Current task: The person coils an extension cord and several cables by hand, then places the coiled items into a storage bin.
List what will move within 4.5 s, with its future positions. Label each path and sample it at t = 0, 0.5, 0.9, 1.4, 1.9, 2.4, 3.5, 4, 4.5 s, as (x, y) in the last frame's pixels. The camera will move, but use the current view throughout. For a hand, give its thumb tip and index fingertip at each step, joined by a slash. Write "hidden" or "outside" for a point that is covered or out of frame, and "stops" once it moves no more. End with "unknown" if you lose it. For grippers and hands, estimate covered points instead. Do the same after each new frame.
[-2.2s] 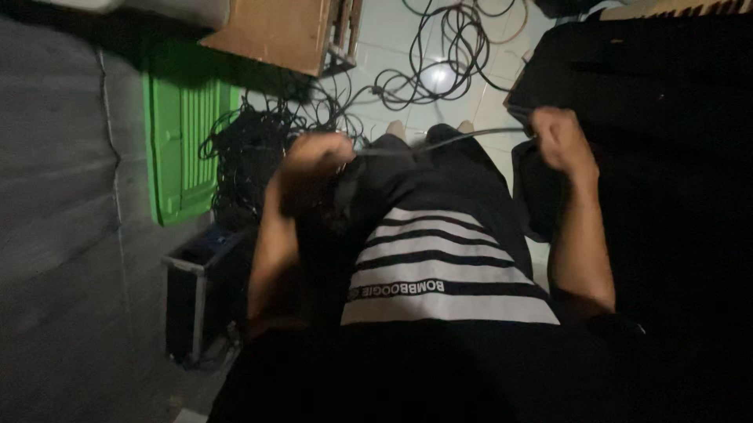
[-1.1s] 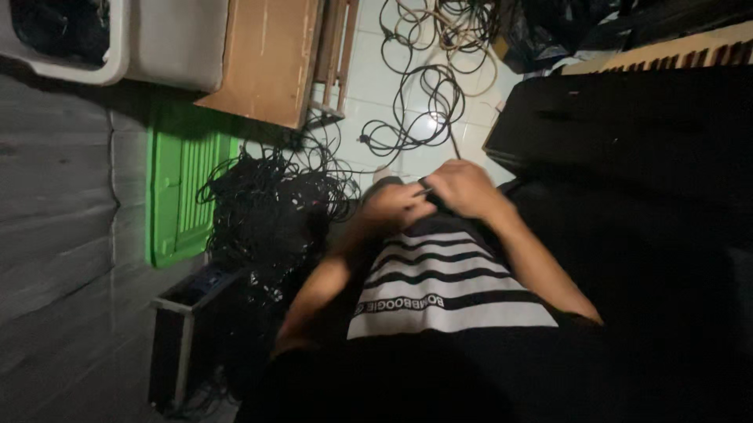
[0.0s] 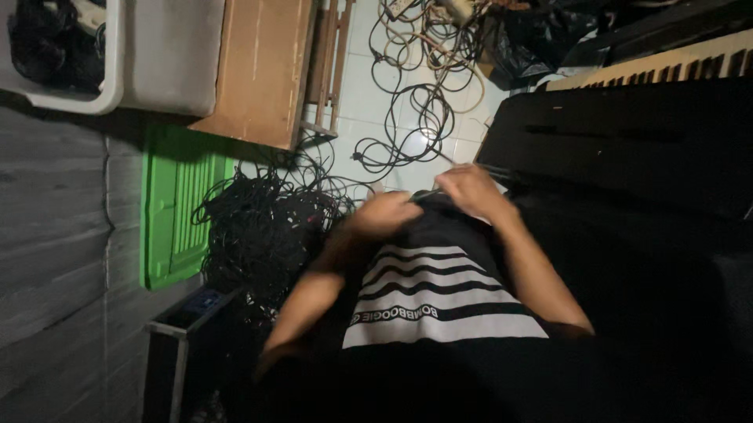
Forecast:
white power strip with black extension cord: (428, 193) (468, 119) (421, 196) (479, 115) (461, 191) (467, 158) (434, 103) (445, 128) (450, 90)
left hand: (408, 214)/(407, 212) (409, 207)/(398, 205) (416, 205)/(405, 206) (411, 203)/(406, 197) (410, 209)/(404, 209) (426, 185)/(415, 154) (437, 123)/(421, 96) (425, 181)/(418, 120) (416, 122)/(426, 83)
right hand: (440, 181)/(443, 186) (428, 183)/(431, 185) (427, 185)/(433, 189) (434, 185)/(436, 187) (448, 179)/(458, 188) (484, 161)/(496, 176) (447, 180)/(427, 185) (537, 127)/(525, 126) (440, 157)/(431, 179)

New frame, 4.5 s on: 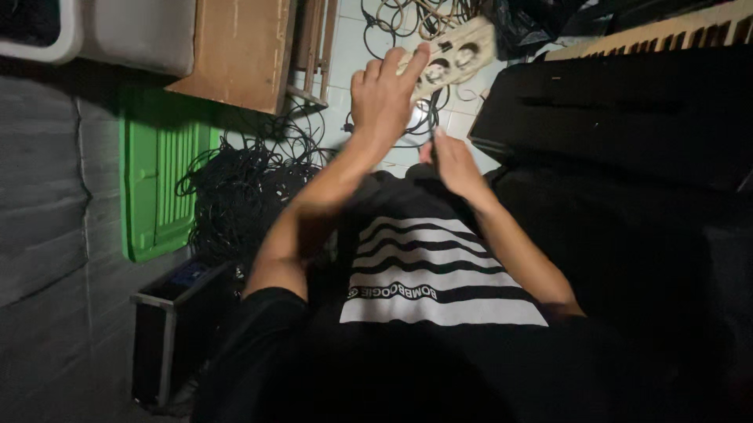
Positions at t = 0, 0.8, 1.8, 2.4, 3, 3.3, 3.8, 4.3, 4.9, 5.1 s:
white power strip with black extension cord: (447, 59) (426, 96) (433, 162) (449, 175) (439, 158) (423, 98) (445, 116) (442, 165) (449, 186) (438, 115)
left hand: (411, 94)/(421, 50) (382, 100)/(394, 75) (401, 157)/(417, 134) (424, 177)/(435, 148) (394, 154)/(416, 122) (386, 120)/(390, 71) (407, 130)/(412, 86) (408, 165)/(422, 125) (424, 196)/(441, 157) (402, 143)/(397, 91)
right hand: (435, 131)/(425, 155) (476, 163)/(479, 160) (463, 94)/(478, 113) (477, 99)/(482, 118) (488, 81)/(503, 105) (427, 165)/(435, 196) (421, 134)/(425, 158) (452, 91)/(448, 119) (485, 85)/(478, 114) (420, 159)/(427, 178)

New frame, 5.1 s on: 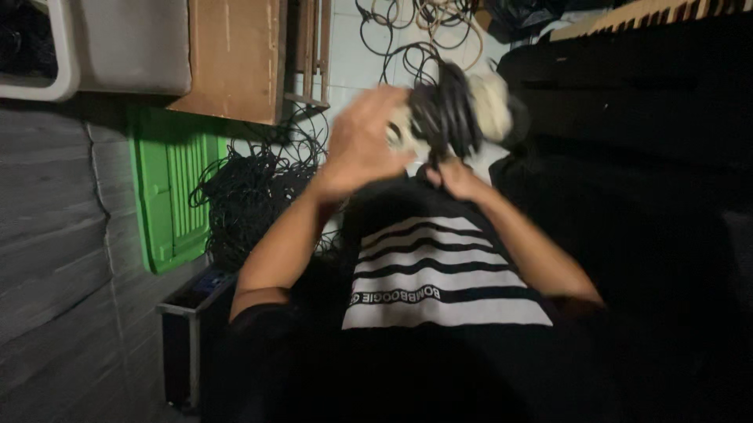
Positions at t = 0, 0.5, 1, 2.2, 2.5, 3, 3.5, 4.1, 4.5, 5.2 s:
white power strip with black extension cord: (445, 114) (465, 162) (473, 174) (438, 77) (473, 146) (489, 100) (450, 102) (447, 8) (498, 163) (482, 164)
left hand: (408, 148)/(402, 96) (430, 171)/(435, 129) (421, 160)/(452, 138) (404, 110)/(404, 77) (424, 151)/(441, 127) (450, 114)/(443, 74) (423, 97)/(422, 84) (377, 30)/(384, 6) (458, 153)/(462, 139) (441, 178)/(456, 138)
right hand: (427, 157)/(434, 175) (447, 88)/(453, 114) (494, 94)/(505, 105) (462, 156)/(475, 155) (485, 79)/(498, 89) (444, 112)/(447, 137) (507, 96)/(538, 108) (460, 164)/(466, 185) (527, 16)/(546, 24) (489, 108)/(511, 117)

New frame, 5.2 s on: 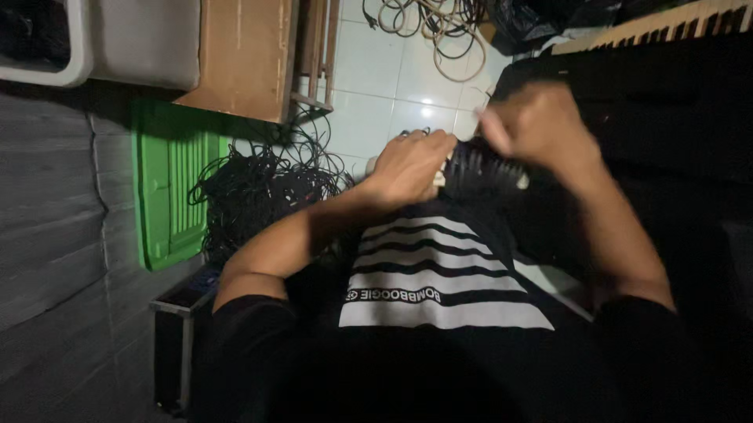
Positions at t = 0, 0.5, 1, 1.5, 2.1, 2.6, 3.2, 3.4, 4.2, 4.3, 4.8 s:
white power strip with black extension cord: (473, 172) (415, 44) (490, 156) (404, 71) (425, 184) (432, 101) (422, 73) (428, 80) (426, 152) (404, 142) (380, 110)
left hand: (432, 185)/(447, 146) (370, 89)/(362, 44) (446, 164)/(446, 130) (370, 108)/(367, 66) (383, 205)/(399, 176) (399, 169)/(392, 107) (426, 136)/(424, 112) (422, 147)/(422, 116) (385, 205)/(407, 177) (371, 208)/(395, 180) (361, 192)/(383, 160)
right hand: (480, 118)/(501, 127) (454, 174)/(461, 196) (472, 69)/(481, 89) (451, 156)/(457, 161) (443, 101)/(437, 120) (447, 107)/(444, 99) (453, 111)/(455, 107) (457, 105)/(460, 95) (527, 46)/(535, 43) (538, 52)/(546, 52) (486, 107)/(489, 104)

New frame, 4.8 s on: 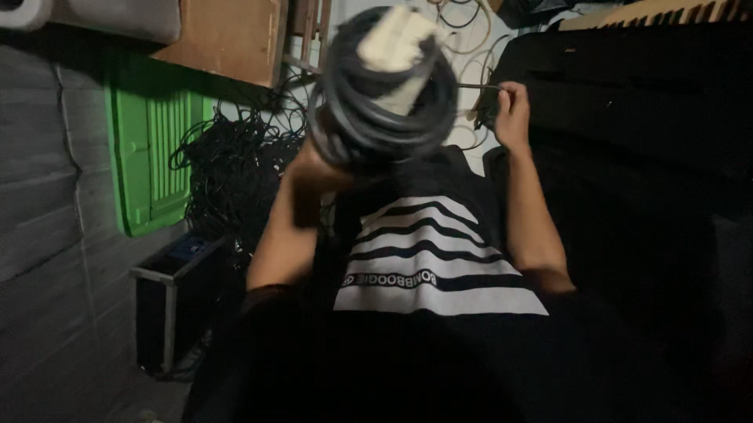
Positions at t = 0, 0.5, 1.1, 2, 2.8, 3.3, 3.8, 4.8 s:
white power strip with black extension cord: (384, 88) (441, 95) (428, 70) (402, 98) (424, 77) (439, 34) (409, 134) (439, 67)
left hand: (360, 177)/(384, 144) (401, 174)/(415, 128) (355, 151)/(381, 117) (391, 158)/(375, 90) (417, 156)/(414, 105) (407, 82)/(391, 36) (377, 175)/(378, 132) (412, 150)/(358, 59)
right hand: (493, 91)/(496, 88) (437, 112)/(434, 95) (420, 105)/(417, 96) (510, 85)/(506, 88) (485, 100)/(491, 83) (413, 154)/(409, 136) (427, 143)/(436, 139) (436, 129)/(430, 107)

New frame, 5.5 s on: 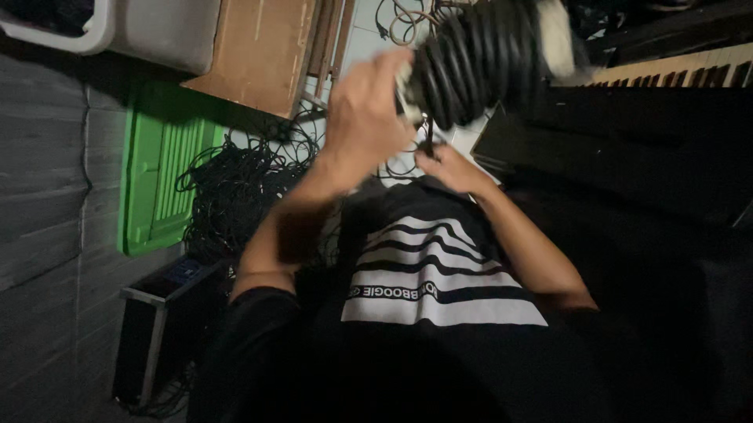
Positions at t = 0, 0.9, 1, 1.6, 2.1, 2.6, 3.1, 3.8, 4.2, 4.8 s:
white power strip with black extension cord: (482, 61) (488, 170) (485, 123) (489, 137) (482, 121) (480, 117) (480, 82) (482, 90) (499, 111) (492, 150)
left hand: (412, 106)/(404, 52) (441, 150)/(453, 137) (426, 115)/(438, 94) (427, 138)/(446, 113) (440, 116)/(445, 72) (441, 120)/(437, 60) (443, 87)/(430, 34) (425, 112)/(410, 60) (443, 141)/(438, 93) (459, 198)/(454, 147)
right hand: (416, 166)/(427, 165) (473, 70)/(473, 90) (433, 131)/(432, 144) (518, 57)/(526, 92) (445, 71)/(431, 99) (465, 104)/(460, 121) (457, 83)/(454, 96) (460, 145)/(468, 125) (433, 104)/(440, 80) (494, 115)/(470, 102)

